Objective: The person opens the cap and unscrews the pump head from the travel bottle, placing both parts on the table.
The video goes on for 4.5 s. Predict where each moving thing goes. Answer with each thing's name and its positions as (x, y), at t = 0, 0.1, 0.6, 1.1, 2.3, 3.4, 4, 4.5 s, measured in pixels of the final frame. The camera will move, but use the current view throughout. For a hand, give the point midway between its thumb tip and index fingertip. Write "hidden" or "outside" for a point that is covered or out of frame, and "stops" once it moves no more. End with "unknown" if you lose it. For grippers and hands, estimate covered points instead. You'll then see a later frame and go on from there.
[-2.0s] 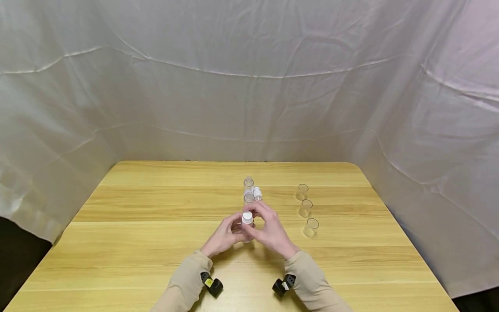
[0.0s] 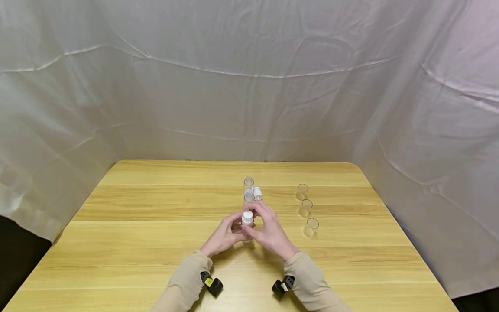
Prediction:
clear travel bottle: (246, 234) (246, 234) (247, 234) (247, 234) (247, 234) (247, 231) (248, 231) (250, 223)
white pump head: (247, 218) (247, 218) (247, 219) (248, 218) (248, 218) (269, 218) (272, 228) (274, 229)
right hand: (244, 219) (244, 220) (244, 219) (245, 220) (244, 219) (270, 216) (274, 225) (275, 225)

